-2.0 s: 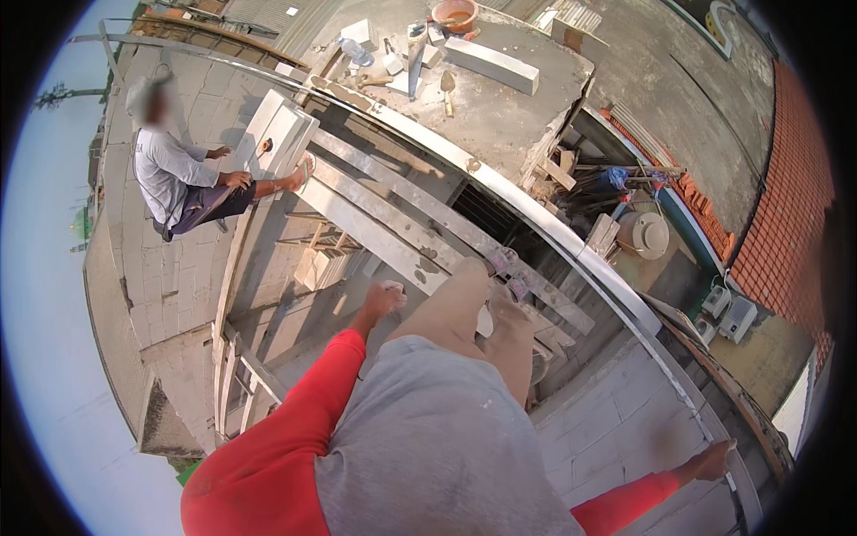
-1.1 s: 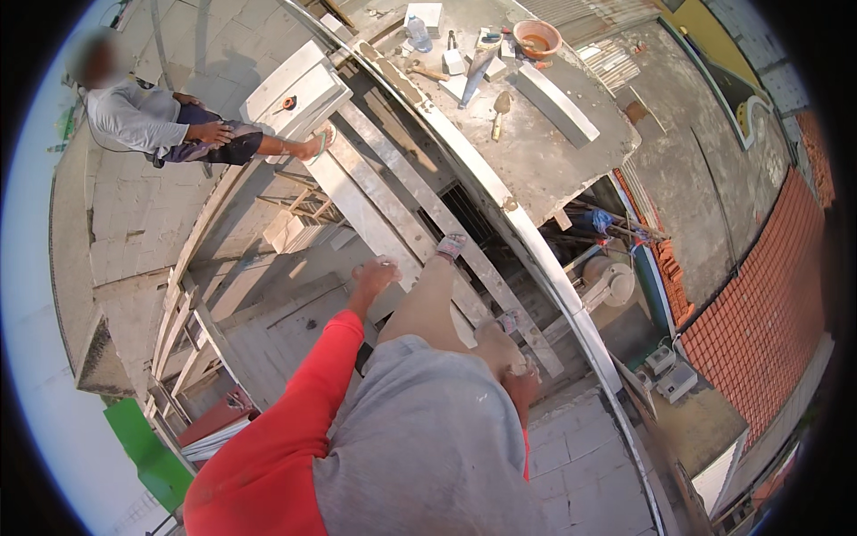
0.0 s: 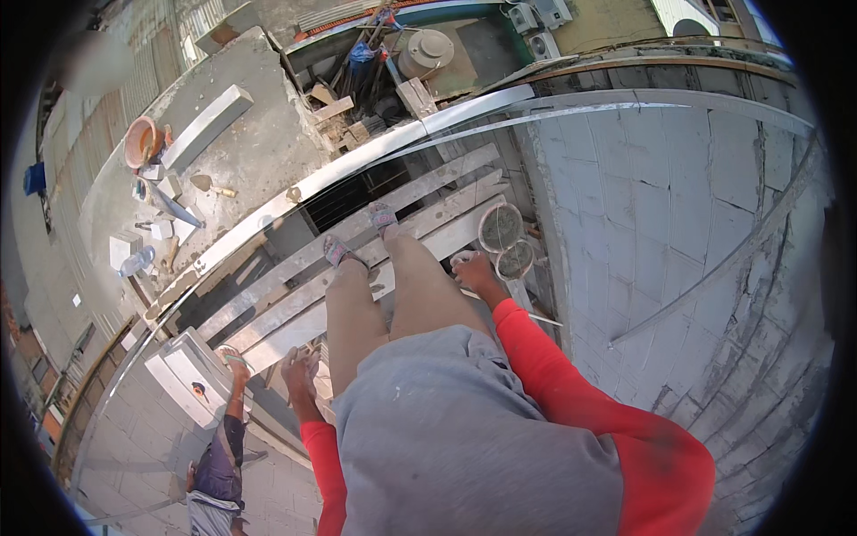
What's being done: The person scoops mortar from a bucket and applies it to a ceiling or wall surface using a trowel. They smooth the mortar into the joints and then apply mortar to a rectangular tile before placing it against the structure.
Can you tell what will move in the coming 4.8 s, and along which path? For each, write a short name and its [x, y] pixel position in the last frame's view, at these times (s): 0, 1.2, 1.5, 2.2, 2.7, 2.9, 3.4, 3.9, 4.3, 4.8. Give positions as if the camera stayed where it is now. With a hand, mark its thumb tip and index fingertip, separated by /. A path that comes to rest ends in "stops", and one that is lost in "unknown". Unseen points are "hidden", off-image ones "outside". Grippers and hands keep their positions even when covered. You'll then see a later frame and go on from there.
left hand: [304, 355]/[296, 346] [324, 379]/[328, 374] [261, 386]/[263, 379] [300, 410]/[302, 405] [258, 404]/[261, 396] [239, 398]/[242, 392] [233, 396]/[235, 391] [261, 390]/[262, 383] [218, 389]/[222, 381] [210, 399]/[215, 394]
right hand: [455, 264]/[453, 268] [441, 225]/[442, 224] [387, 287]/[392, 282] [349, 266]/[352, 267] [337, 281]/[339, 280] [336, 311]/[340, 310] [239, 308]/[253, 298] [296, 298]/[302, 296] [357, 319]/[358, 317] [314, 369]/[314, 366]

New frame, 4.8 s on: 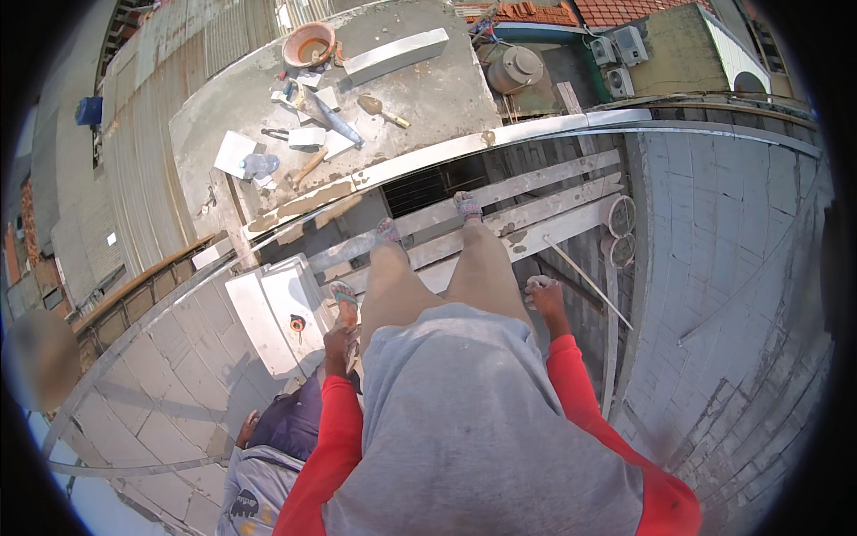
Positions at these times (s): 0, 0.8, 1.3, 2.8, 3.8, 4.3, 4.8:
long white concrete block: [395, 56] [395, 56] [395, 56] [395, 56] [408, 54] [471, 48] [586, 116]
left hand: [344, 329]/[349, 325] [343, 220]/[341, 221] [383, 126]/[372, 125] [353, 125]/[352, 129] [387, 64]/[384, 49] [432, 40]/[442, 26] [560, 103]/[577, 110]
right hand: [532, 284]/[527, 283] [528, 303]/[524, 301] [596, 267]/[591, 264] [528, 294]/[523, 294] [516, 280]/[511, 289] [518, 84]/[535, 81] [576, 147]/[587, 138]

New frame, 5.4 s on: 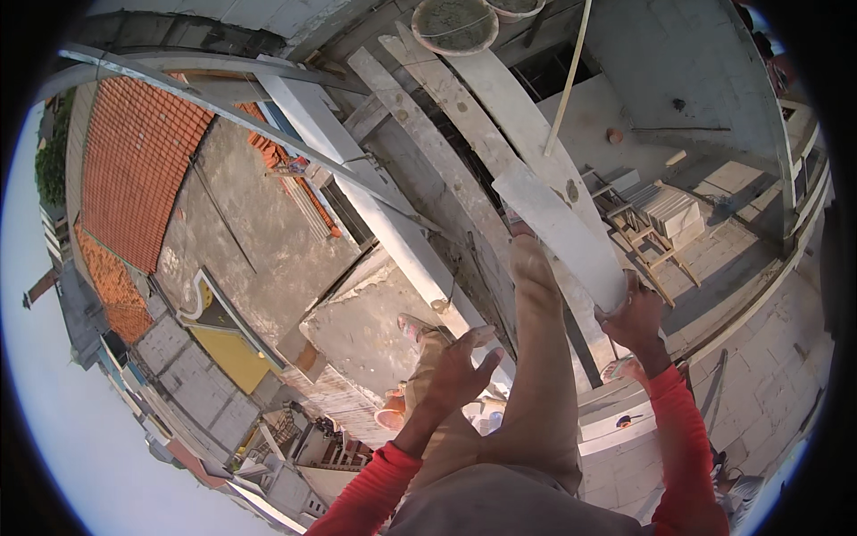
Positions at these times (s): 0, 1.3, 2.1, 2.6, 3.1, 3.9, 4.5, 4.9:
long white concrete block: [562, 234] [430, 81] [438, 78] stops
left hand: [499, 352]/[490, 333] [494, 359]/[493, 357] [385, 390]/[384, 377] [363, 435]/[366, 430] [366, 445]/[374, 440] outside [308, 477]/[296, 455] [308, 426]/[308, 410]
right hand: [603, 310]/[625, 275] [474, 91]/[459, 59] [588, 404]/[593, 406] [551, 444]/[554, 447] [602, 380]/[597, 374] [550, 447]/[547, 449] [548, 430]/[545, 427] [583, 411]/[581, 408]

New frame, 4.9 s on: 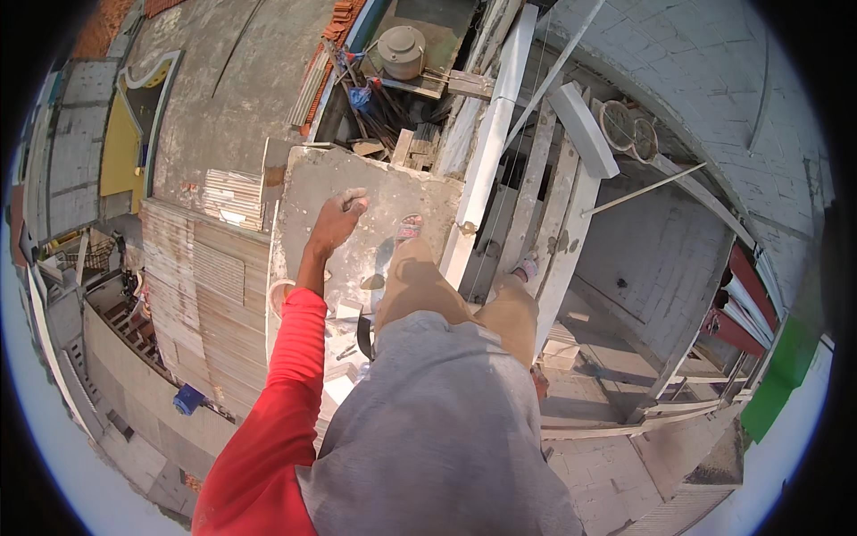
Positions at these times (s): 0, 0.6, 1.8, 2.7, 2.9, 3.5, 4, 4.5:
wooden-handled hammer: hidden [383, 353] [398, 357] [369, 281] [389, 265] [383, 277] [464, 268] [559, 363]
orange bucket with a trowel inside: [281, 297] [281, 297] [281, 297] [281, 297] [281, 297] [298, 291] [406, 268] [533, 311]
left hand: [364, 204]/[362, 193] [444, 398]/[442, 402] [397, 355]/[398, 355] [385, 310]/[395, 303] [317, 313]/[334, 302] [312, 313]/[313, 308] [372, 290]/[368, 278] [532, 304]/[528, 291]
right hand: [527, 371]/[523, 370] [608, 280]/[606, 280] [567, 284]/[575, 279] [390, 283]/[391, 276] [422, 276]/[424, 269] [415, 303]/[421, 300] [452, 285]/[455, 285] [545, 354]/[545, 352]

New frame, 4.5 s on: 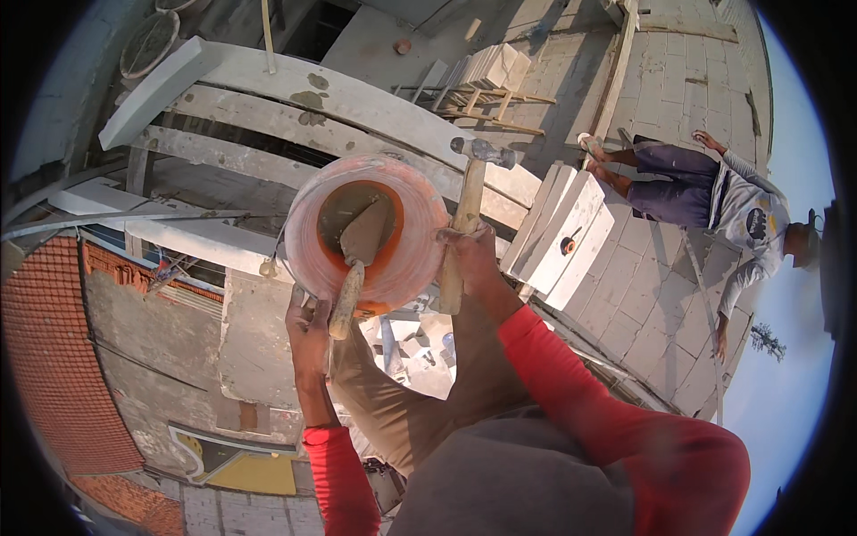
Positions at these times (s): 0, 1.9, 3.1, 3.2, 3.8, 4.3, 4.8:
wooden-handled hammer: [467, 214] [447, 187] [347, 405] [343, 420] [527, 266] [537, 152] [580, 94]
orange bucket with a trowel inside: [364, 233] [522, 185] stops
pointed mortar trowel: [342, 335] [342, 335] [420, 265] [402, 253] [517, 175] [520, 144] [558, 103]
left hand: [326, 291]/[314, 271] [378, 359]/[384, 354] [358, 408]/[369, 401] [370, 418]/[368, 405] [299, 438]/[303, 430] [209, 329]/[213, 324] [162, 176]/[170, 171]
right hand: [441, 236]/[441, 228] [484, 186]/[496, 172] [365, 410]/[364, 399] [362, 426]/[358, 412] [512, 292]/[513, 284] [541, 176]/[538, 164] [585, 122]/[585, 116]

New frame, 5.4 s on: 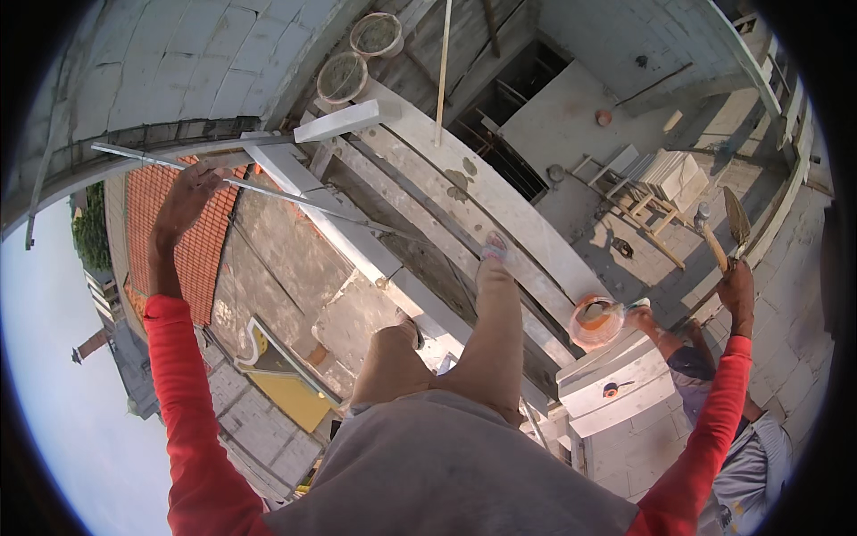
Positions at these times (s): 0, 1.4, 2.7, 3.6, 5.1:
wooden-handled hammer: [715, 247] [627, 281] [359, 91] [302, 163] [351, 196]
pointed mortar trowel: [737, 225] [673, 240] [460, 51] [425, 149] [411, 30]
left hand: [220, 172]/[225, 164] [363, 380]/[373, 377] [305, 275]/[316, 270] [303, 157]/[313, 151] [351, 194]/[355, 196]
right hand: [723, 271]/[733, 260] [645, 313]/[653, 299] [375, 100]/[384, 84] [296, 173]/[319, 158] [352, 67]/[353, 57]

